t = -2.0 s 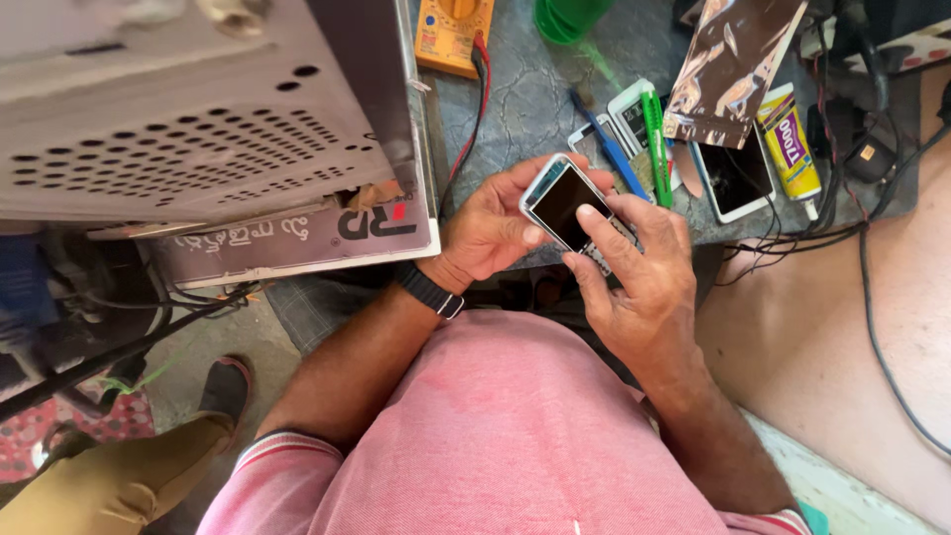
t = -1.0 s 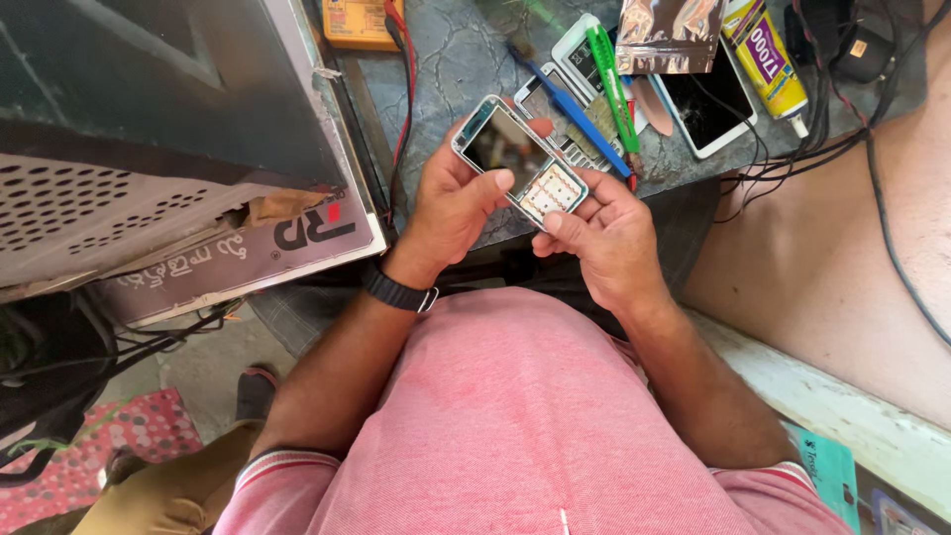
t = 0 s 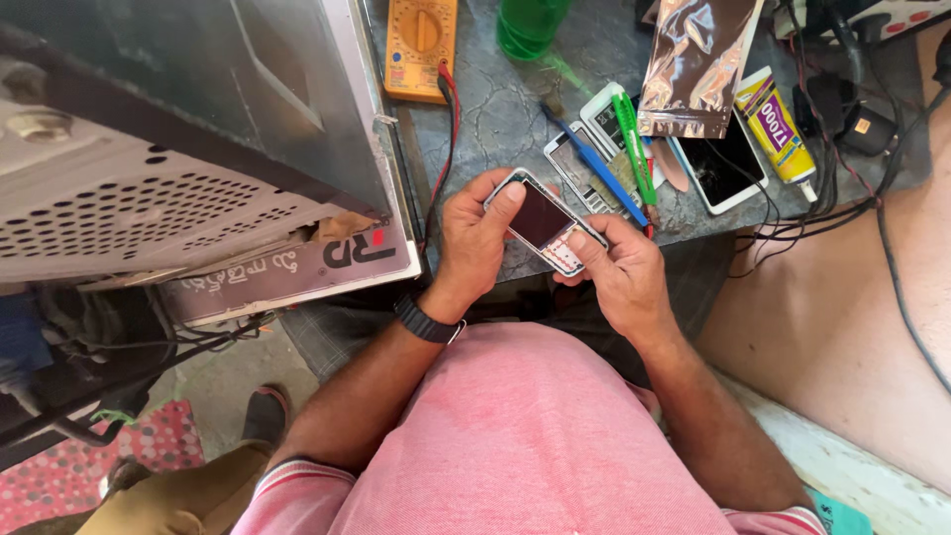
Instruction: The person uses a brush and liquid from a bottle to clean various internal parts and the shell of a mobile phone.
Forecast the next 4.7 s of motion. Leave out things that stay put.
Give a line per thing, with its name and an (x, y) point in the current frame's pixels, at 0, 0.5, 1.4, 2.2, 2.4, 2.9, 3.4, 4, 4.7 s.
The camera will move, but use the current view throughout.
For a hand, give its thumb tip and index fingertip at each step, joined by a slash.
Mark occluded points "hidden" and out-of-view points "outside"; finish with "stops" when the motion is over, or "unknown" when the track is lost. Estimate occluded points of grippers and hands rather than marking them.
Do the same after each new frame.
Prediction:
phone body with screen: (545, 223) (545, 229) (541, 257) (499, 229) (496, 226) (499, 217) (493, 210) (471, 244) (471, 244)
white phone front shell: (588, 177) (588, 177) (588, 177) (588, 177) (588, 177) (588, 177) (588, 177) (597, 195) (585, 150)
blue toothbrush: (596, 165) (596, 165) (596, 165) (597, 151) (609, 138) (653, 59) (629, 90) stops
silver foil pouch: (698, 56) (698, 56) (698, 56) (698, 56) (698, 56) (711, 33) (705, 64) stops
left hand: (514, 186)/(532, 180) (521, 189)/(531, 183) (542, 210)/(547, 200) (515, 194)/(532, 176) (507, 188)/(532, 180) (475, 172)/(525, 166) (513, 178)/(495, 163) (591, 185)/(554, 129) (575, 149)/(558, 125)
right hand: (576, 234)/(566, 226) (568, 242)/(558, 245) (564, 244)/(557, 241) (612, 183)/(618, 165) (622, 167)/(629, 149) (679, 88)/(677, 72) (601, 186)/(611, 172) (647, 156)/(636, 141) (653, 167)/(644, 148)

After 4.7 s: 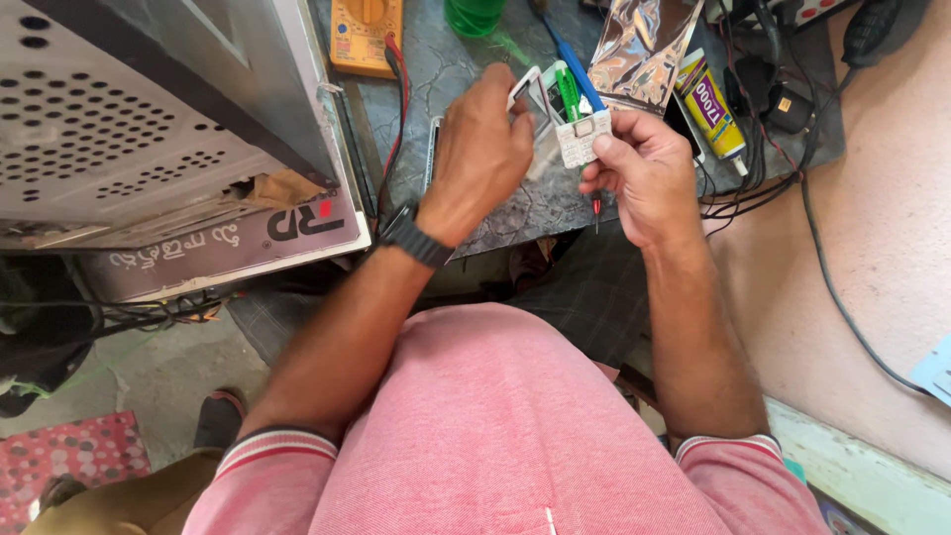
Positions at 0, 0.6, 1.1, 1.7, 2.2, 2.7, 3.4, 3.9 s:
white phone front shell: (535, 119) (495, 124) (461, 140) (430, 141) (444, 119) (444, 104) (440, 108) (431, 109)
white rubber keypad: (584, 140) (547, 138) (551, 146) (527, 177) stops
blue toothbrush: (576, 70) (576, 70) (576, 70) (569, 66) (569, 20) (532, 147) (495, 186) (496, 206)
silver foil pouch: (645, 42) (645, 42) (645, 42) (645, 42) outside (645, 33) stops
left hand: (527, 123)/(509, 99) (481, 117)/(468, 103) (450, 114)/(485, 99) (394, 120)/(454, 86) (400, 99)/(469, 63) (405, 90)/(476, 55) (402, 101)/(481, 73) (382, 100)/(466, 64)
right hand: (601, 138)/(592, 121) (549, 155)/(546, 134) (560, 140)/(553, 137) (590, 88)/(591, 81) (570, 27)/(603, 28) (540, 164)/(550, 143) (512, 225)/(504, 199) (531, 225)/(516, 204)

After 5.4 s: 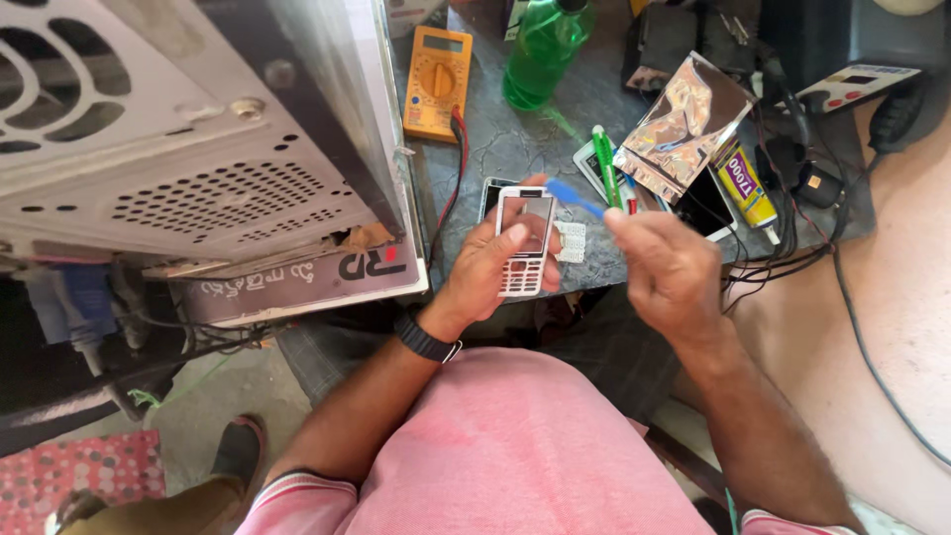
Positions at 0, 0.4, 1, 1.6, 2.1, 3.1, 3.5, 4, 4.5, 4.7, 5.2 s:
white phone front shell: (523, 241) (532, 245) (553, 293) (547, 282) (536, 278) (507, 210) (507, 202) (492, 200) (502, 204) stops
blue toothbrush: (600, 211) (581, 221) (632, 201) (629, 215) (596, 234) (574, 254) (551, 274) (563, 258) (537, 254) (542, 259) (563, 247)
left hand: (517, 222)/(539, 177) (533, 238)/(553, 193) (552, 277)/(583, 255) (548, 277)/(574, 250) (542, 271)/(555, 239) (476, 191)/(546, 192) (462, 187)/(537, 184) stops
right hand: (625, 238)/(607, 214) (624, 251)/(596, 228) (642, 245)/(637, 209) (637, 249)/(634, 214) (613, 259)/(597, 230) (577, 296)/(565, 267) (582, 290)/(572, 260) (581, 293)/(561, 265) (557, 289)/(546, 257) (566, 279)/(558, 246) (590, 283)/(571, 251)

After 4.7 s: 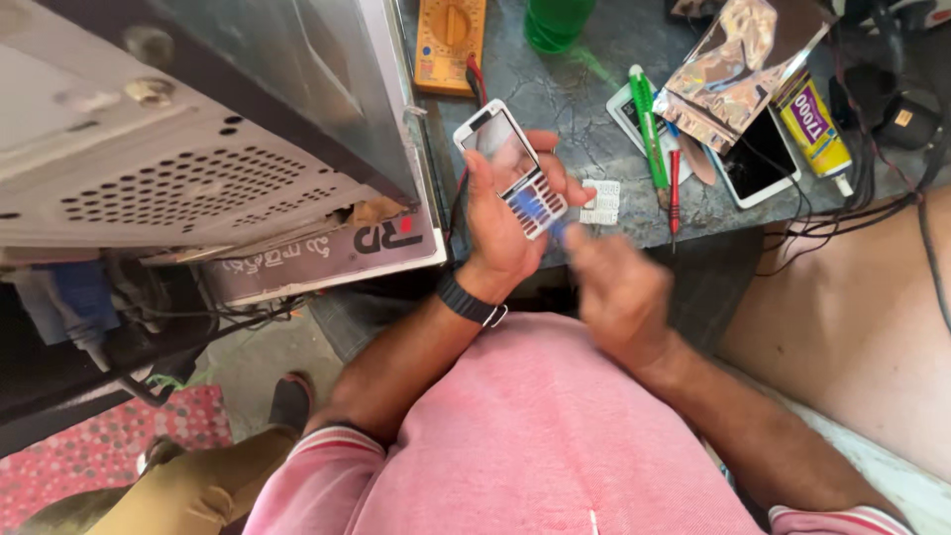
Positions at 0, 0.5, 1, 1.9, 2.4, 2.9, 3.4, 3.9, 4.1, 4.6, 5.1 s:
white rubber keypad: (600, 202) (600, 202) (600, 202) (607, 206) (616, 174) (548, 185) (555, 205) (556, 209) (556, 211) (555, 212) (554, 219)
blue toothbrush: (559, 229) (583, 215) (572, 227) (609, 169) (700, 140) (627, 166) (605, 204) (606, 202) (612, 200) (610, 205) (598, 227)
left hand: (456, 158)/(547, 140) (463, 154)/(549, 146) (458, 153)/(545, 144) (525, 169)/(474, 123) (554, 193)/(541, 148) (549, 186)/(557, 171) (554, 205)/(564, 195) (557, 211)/(570, 205) stops
right hand: (586, 250)/(575, 216) (613, 253)/(591, 220) (593, 263)/(579, 232) (609, 220)/(616, 172) (635, 189)/(646, 174) (637, 195)/(627, 160) (663, 226)/(621, 194) (651, 229)/(619, 201) (658, 230)/(621, 202) (655, 231)/(623, 205) (631, 243)/(603, 216)

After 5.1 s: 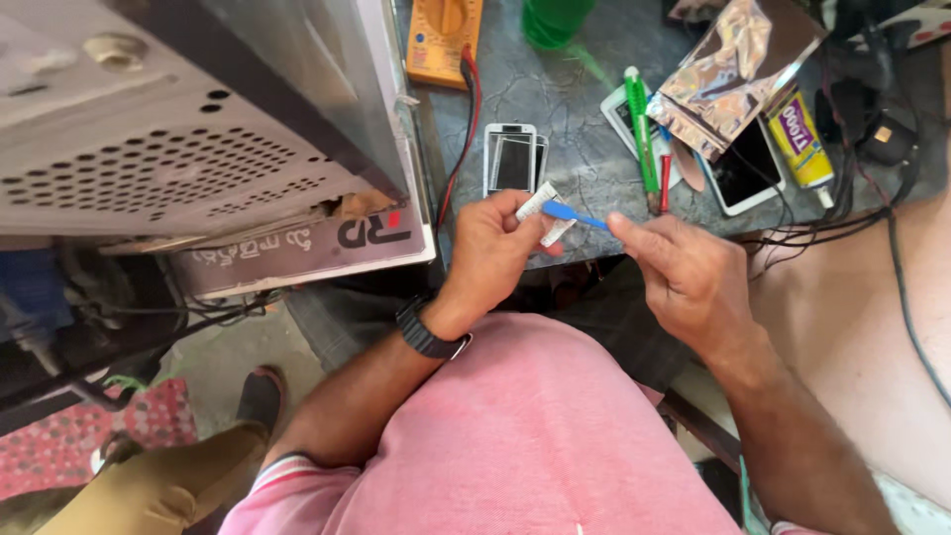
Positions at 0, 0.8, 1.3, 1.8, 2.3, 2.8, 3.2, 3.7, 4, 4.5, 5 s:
white rubber keypad: (547, 214) (536, 190) (539, 197) (539, 201) (548, 196) (537, 194) (535, 183) (524, 172) (536, 171) (522, 189) (528, 199)
blue toothbrush: (594, 223) (606, 194) (602, 196) (605, 192) (587, 213) (610, 193) (598, 205) (605, 208) (649, 178) (519, 218) (558, 230)
left hand: (548, 209)/(559, 206) (540, 194)/(549, 181) (543, 200)/(552, 183) (543, 200)/(554, 191) (549, 214)/(559, 179) (543, 205)/(554, 174) (543, 199)/(552, 168) (535, 189)/(543, 159) (538, 187)/(546, 155) (506, 149)/(554, 147) (504, 153)/(593, 153)
right hand: (627, 241)/(601, 212) (632, 229)/(609, 197) (631, 228)/(605, 195) (638, 223)/(608, 191) (649, 219)/(613, 191) (653, 218)/(620, 192) (654, 225)/(619, 196) (652, 237)/(617, 209) (649, 205)/(652, 174) (544, 222)/(550, 206) (592, 271)/(572, 225)

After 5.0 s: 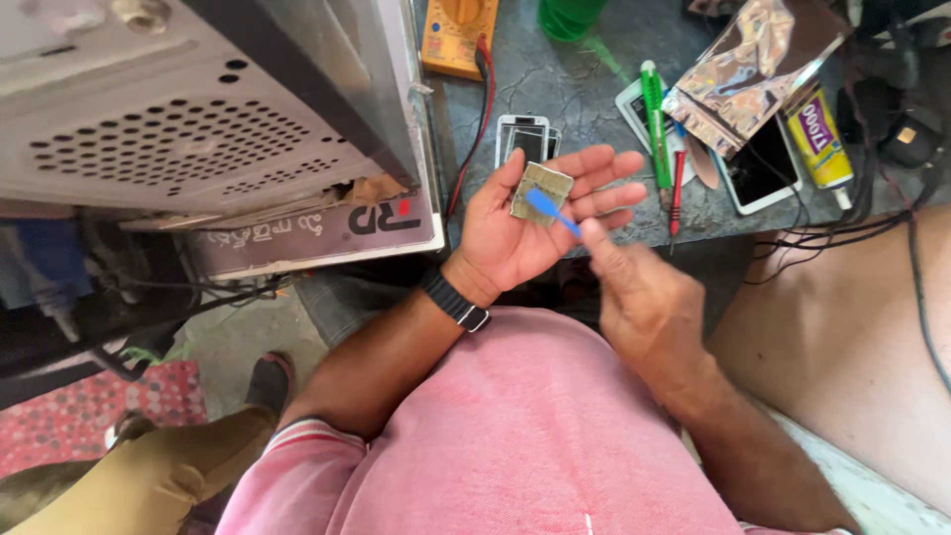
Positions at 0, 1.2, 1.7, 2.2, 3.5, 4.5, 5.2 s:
white rubber keypad: (541, 195) (540, 188) (553, 181) (542, 182) (557, 177) (555, 167) (549, 159)
blue toothbrush: (571, 226) (582, 207) (573, 205) (579, 222) (583, 199) (568, 206) (550, 214)
left hand: (519, 148)/(607, 150) (522, 149)/(589, 144) (508, 131)/(591, 165) (501, 130)/(556, 168) (557, 184)/(571, 139) (518, 148)/(577, 133) (492, 139)/(571, 133)
right hand: (603, 268)/(585, 221) (622, 240)/(610, 195) (599, 243)/(595, 201) (588, 248)/(597, 213) (587, 241)/(591, 191) (582, 254)/(583, 207) (564, 256)/(565, 205)

